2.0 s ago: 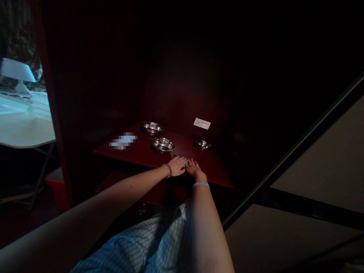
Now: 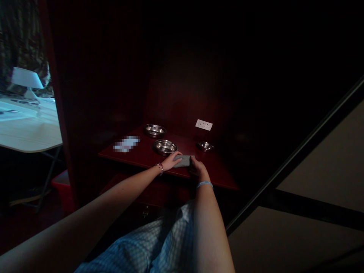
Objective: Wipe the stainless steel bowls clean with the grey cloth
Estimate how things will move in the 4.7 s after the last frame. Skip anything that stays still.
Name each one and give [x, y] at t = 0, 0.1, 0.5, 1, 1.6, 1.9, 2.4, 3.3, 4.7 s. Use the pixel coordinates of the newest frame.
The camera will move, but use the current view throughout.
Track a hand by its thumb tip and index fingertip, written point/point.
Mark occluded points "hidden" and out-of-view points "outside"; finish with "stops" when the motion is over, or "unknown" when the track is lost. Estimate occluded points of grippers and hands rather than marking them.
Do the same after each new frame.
grey cloth: [183, 161] [183, 159] [185, 159] [187, 157] [200, 156] [202, 158] [201, 158] [192, 145] [172, 154]
stainless steel bowl: [166, 147] [166, 147] [166, 147] [166, 147] [166, 147] [166, 147] [169, 149] [175, 152] [176, 151]
left hand: [182, 159]/[183, 156] [181, 158]/[182, 155] [182, 158]/[182, 155] [183, 158]/[185, 158] [181, 153]/[182, 158] [164, 144]/[163, 142] unknown

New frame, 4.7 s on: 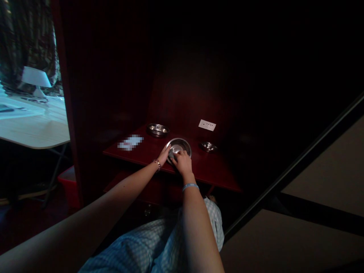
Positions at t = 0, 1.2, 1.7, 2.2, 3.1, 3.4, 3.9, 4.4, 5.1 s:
grey cloth: [175, 154] [171, 159] [173, 159] [172, 159] [171, 160] [172, 160] [176, 160] stops
right hand: [172, 158]/[173, 154] [166, 163]/[170, 154] [179, 162]/[173, 156] [174, 162]/[171, 155] [172, 165]/[169, 153] [176, 165]/[172, 155] [180, 162]/[176, 157] [178, 158]/[174, 158] [184, 156]/[182, 152]

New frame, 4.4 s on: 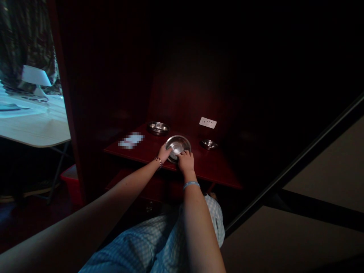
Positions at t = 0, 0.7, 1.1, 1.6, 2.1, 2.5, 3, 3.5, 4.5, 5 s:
right hand: [179, 156]/[175, 156] [185, 153]/[183, 150] [185, 154]/[183, 153] [186, 152]/[189, 151] [184, 154]/[186, 152] [186, 151]/[185, 152] [185, 152]/[185, 150] [180, 154]/[182, 152] [181, 154]/[181, 154] [182, 155]/[184, 151]

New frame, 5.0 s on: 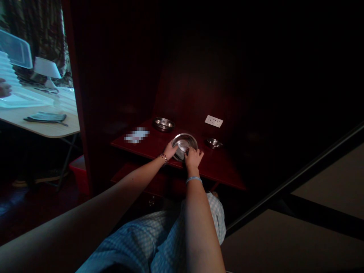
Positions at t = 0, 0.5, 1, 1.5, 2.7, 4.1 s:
right hand: [187, 152]/[189, 149] [186, 153]/[192, 146] [190, 149]/[188, 149] [180, 158]/[179, 155] [172, 161]/[174, 148] [173, 158]/[177, 151]

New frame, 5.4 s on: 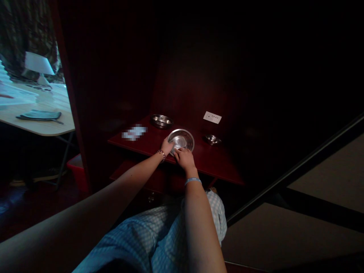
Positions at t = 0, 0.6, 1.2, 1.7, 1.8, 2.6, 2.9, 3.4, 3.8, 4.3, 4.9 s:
grey cloth: [176, 152] [179, 153] [174, 150] [174, 149] [175, 150] [187, 144] [184, 143] [183, 147] [182, 148] [182, 148] [177, 152]
left hand: [174, 142]/[175, 137] [175, 140]/[175, 137] [176, 137]/[176, 136] [175, 136]/[176, 137] stops
right hand: [174, 152]/[174, 149] [167, 154]/[172, 144] [169, 154]/[173, 146] [170, 154]/[172, 148] [172, 154]/[173, 148] [190, 142]/[189, 140] [186, 147]/[188, 142] [188, 146]/[194, 141] [189, 145]/[194, 140] [185, 155]/[181, 146] [180, 153]/[176, 148]

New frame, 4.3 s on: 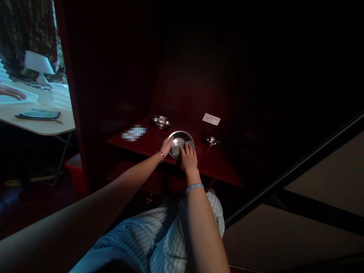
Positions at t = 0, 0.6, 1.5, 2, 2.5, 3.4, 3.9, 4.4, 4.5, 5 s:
right hand: [184, 156]/[181, 147] [179, 154]/[175, 150] [174, 153]/[174, 151] [171, 150]/[172, 150] [170, 152]/[173, 145] [166, 156]/[171, 145] [168, 159]/[174, 148] [166, 157]/[175, 149] [165, 158]/[174, 149] [168, 155]/[176, 149]

